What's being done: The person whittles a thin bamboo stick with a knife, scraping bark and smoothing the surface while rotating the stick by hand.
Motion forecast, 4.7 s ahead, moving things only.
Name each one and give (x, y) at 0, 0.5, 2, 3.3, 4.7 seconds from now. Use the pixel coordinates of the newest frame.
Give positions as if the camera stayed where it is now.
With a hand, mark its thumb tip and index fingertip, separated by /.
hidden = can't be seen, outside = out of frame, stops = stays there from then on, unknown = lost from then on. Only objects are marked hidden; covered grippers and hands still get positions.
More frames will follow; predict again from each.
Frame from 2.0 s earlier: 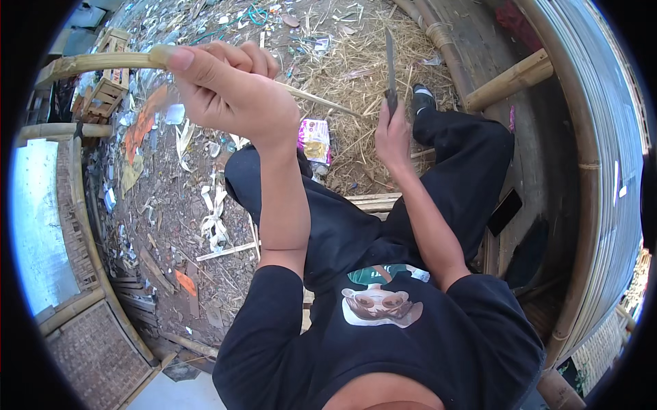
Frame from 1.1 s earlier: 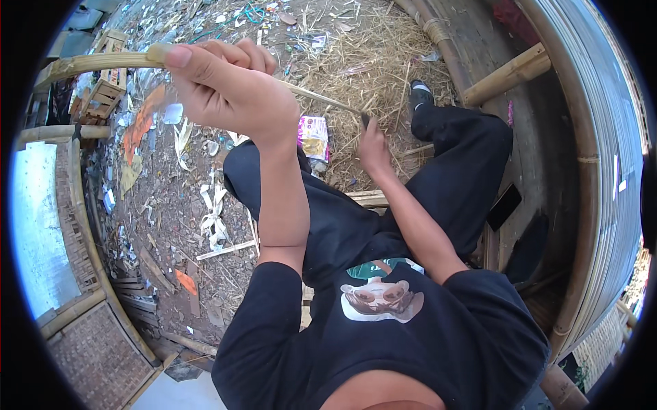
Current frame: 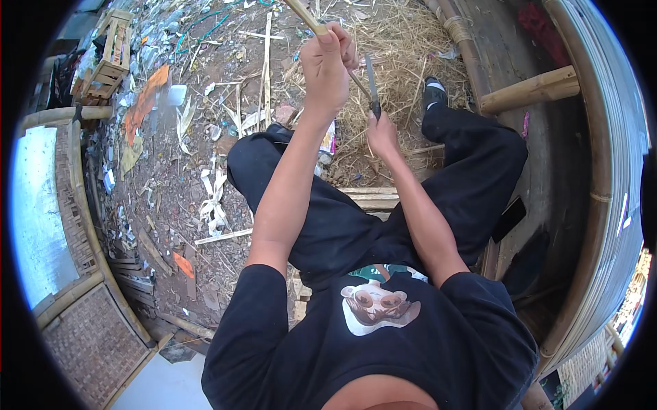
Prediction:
thin bamboo stick: (350, 74) (357, 87) (356, 89) (322, 54) (346, 88)
black-handled knife: (374, 94) (413, 66) (405, 88) (372, 87) (376, 114)
left hand: (319, 31)/(343, 52) (323, 34)/(334, 57) (317, 38)/(330, 62) (360, 33)/(342, 30) (315, 31)/(330, 63)
right hand: (371, 110)/(376, 115) (390, 92)/(394, 94) (396, 101)/(398, 108) (370, 106)/(378, 110) (372, 124)/(379, 129)

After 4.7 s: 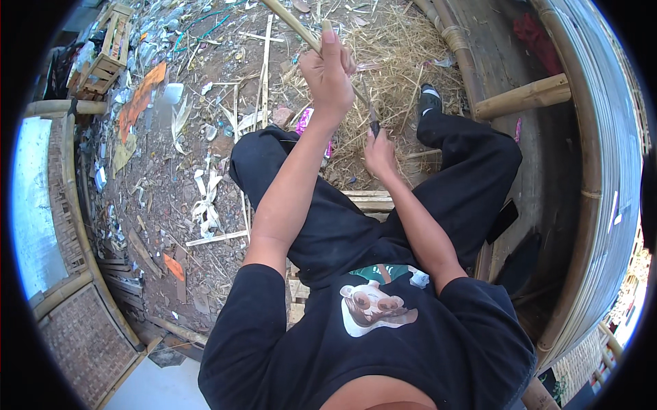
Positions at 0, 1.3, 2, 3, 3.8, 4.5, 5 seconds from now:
thin bamboo stick: (354, 88) (327, 56) (319, 69) (356, 87) (356, 92) stops
black-handled knife: (374, 118) (380, 111) (398, 125) (432, 69) (438, 80) (428, 68) (375, 111)
left hand: (328, 32)/(339, 64) (335, 35)/(346, 69) (271, 34)/(304, 46) (319, 38)/(335, 59) (318, 42)/(336, 62) stops
right hand: (370, 127)/(376, 132) (381, 125)/(388, 120) (400, 137)/(407, 146) (410, 89)/(407, 91) (411, 95)/(419, 92) (401, 88)/(405, 86) (369, 124)/(371, 133)

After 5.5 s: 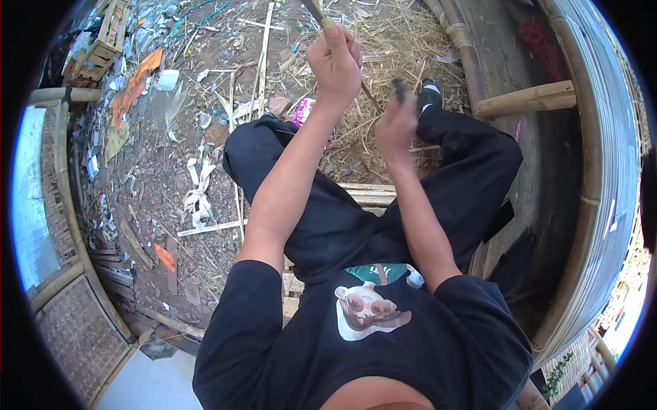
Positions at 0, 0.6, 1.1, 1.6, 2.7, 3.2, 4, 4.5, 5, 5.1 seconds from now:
thin bamboo stick: (363, 86) (357, 85) (362, 86) (305, 45) (351, 30) (341, 42) (350, 30) (346, 24) (343, 23) (330, 24)
black-handled knife: (399, 84) (401, 77) (386, 122) (359, 95) (373, 104) (371, 105) (376, 116) (374, 121) (378, 120) (374, 114)
left hand: (328, 24)/(347, 49) (321, 24)/(340, 49) (322, 30)/(341, 51) (224, 10)/(269, 27) outside/(327, 6) outside/(321, 21) outside/(312, 12) outside/(304, 10) outside/(292, 13) outside/(285, 13)
right hand: (389, 100)/(394, 98) (394, 94)/(396, 98) (379, 120)/(385, 123) (363, 110)/(368, 116) (378, 115)/(381, 113) (379, 109)/(382, 113) (378, 120)/(380, 124) (379, 121)/(381, 124) (378, 124)/(380, 127) (383, 117)/(384, 119)

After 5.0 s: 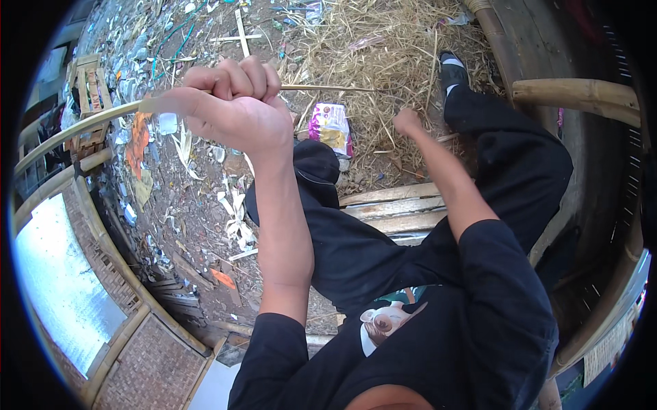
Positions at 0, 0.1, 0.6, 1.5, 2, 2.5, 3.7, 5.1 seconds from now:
thin bamboo stick: (287, 87) (269, 97) (270, 92) (240, 101) (180, 187) (170, 263) (204, 267) (160, 374)
black-handled knife: (395, 108) (389, 103) (396, 100) (394, 103) (399, 106) (397, 54) (311, 79) outside
left hand: (146, 119)/(214, 103) (140, 127)/(206, 108) (137, 134)/(200, 114) (126, 148)/(180, 127) (86, 319)/(117, 293) (142, 358)/(153, 333) (174, 337)/(191, 328) outside
right hand: (396, 113)/(400, 114) (399, 105)/(402, 105) (402, 102)/(404, 104) (404, 107)/(406, 108) (409, 112)/(413, 111) (409, 73)/(417, 83) (275, 101)/(289, 86) outside

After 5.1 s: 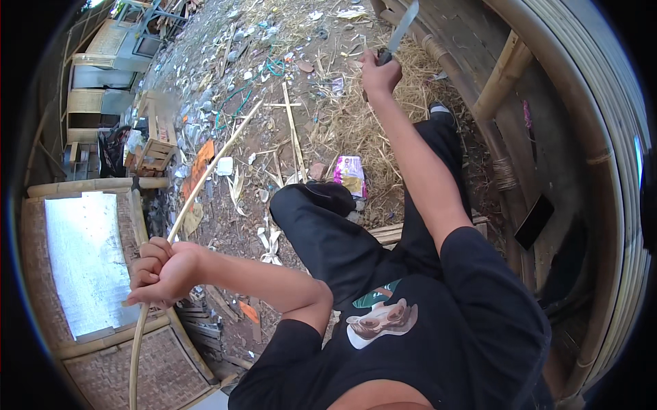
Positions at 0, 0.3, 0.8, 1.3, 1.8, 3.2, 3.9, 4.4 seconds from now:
thin bamboo stick: (185, 210) (181, 156) (323, 156) (341, 180) (323, 171) (329, 207) (337, 254) (360, 237)
black-handled knife: (391, 47) (359, 59) (335, 80) (360, 60) (328, 134) (328, 165) (373, 113) (386, 112)
left hand: (125, 297)/(155, 270) (120, 118)/(148, 133) (329, 134)/(331, 156) (342, 202)/(352, 210) (326, 178)/(335, 184) (331, 212)/(339, 217) (337, 266)/(341, 275) (358, 252)/(361, 260)
right hand: (360, 53)/(365, 62) (331, 73)/(345, 81) (318, 100)/(318, 105) (344, 72)/(349, 81) (339, 137)/(350, 134) (346, 158)/(348, 155) (371, 108)/(378, 112) (370, 111)/(387, 109)

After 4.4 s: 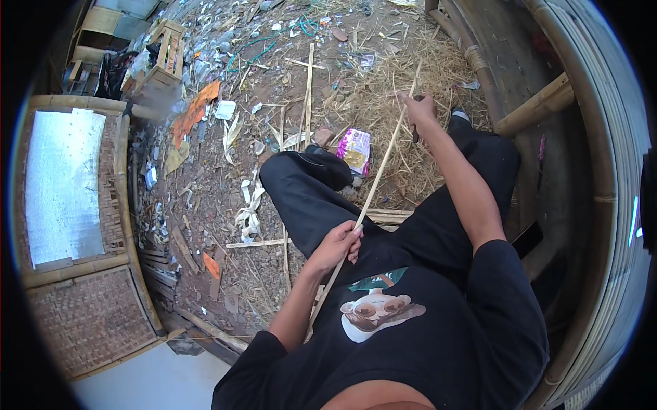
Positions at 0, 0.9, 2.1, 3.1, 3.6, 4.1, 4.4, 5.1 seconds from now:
thin bamboo stick: (364, 210) (375, 169) (380, 179) (376, 199) (359, 178) (354, 195) (365, 177) (372, 183)
black-handled knife: (415, 98) (392, 121) (401, 126) (413, 125) (383, 142) (382, 128) (369, 161) (384, 150)
left hand: (359, 225)/(360, 234) (379, 166)/(378, 174) (379, 180)/(378, 185) (376, 198)/(373, 202) (362, 181)/(359, 187) (356, 190)/(358, 201) (363, 170)/(372, 181) (369, 177)/(375, 184)
right hand: (401, 92)/(416, 96) (396, 132)/(407, 131) (413, 132)/(418, 132) (422, 132)/(427, 132) (391, 154)/(394, 155) (393, 141)/(398, 140) (388, 166)/(393, 163) (396, 153)/(401, 153)

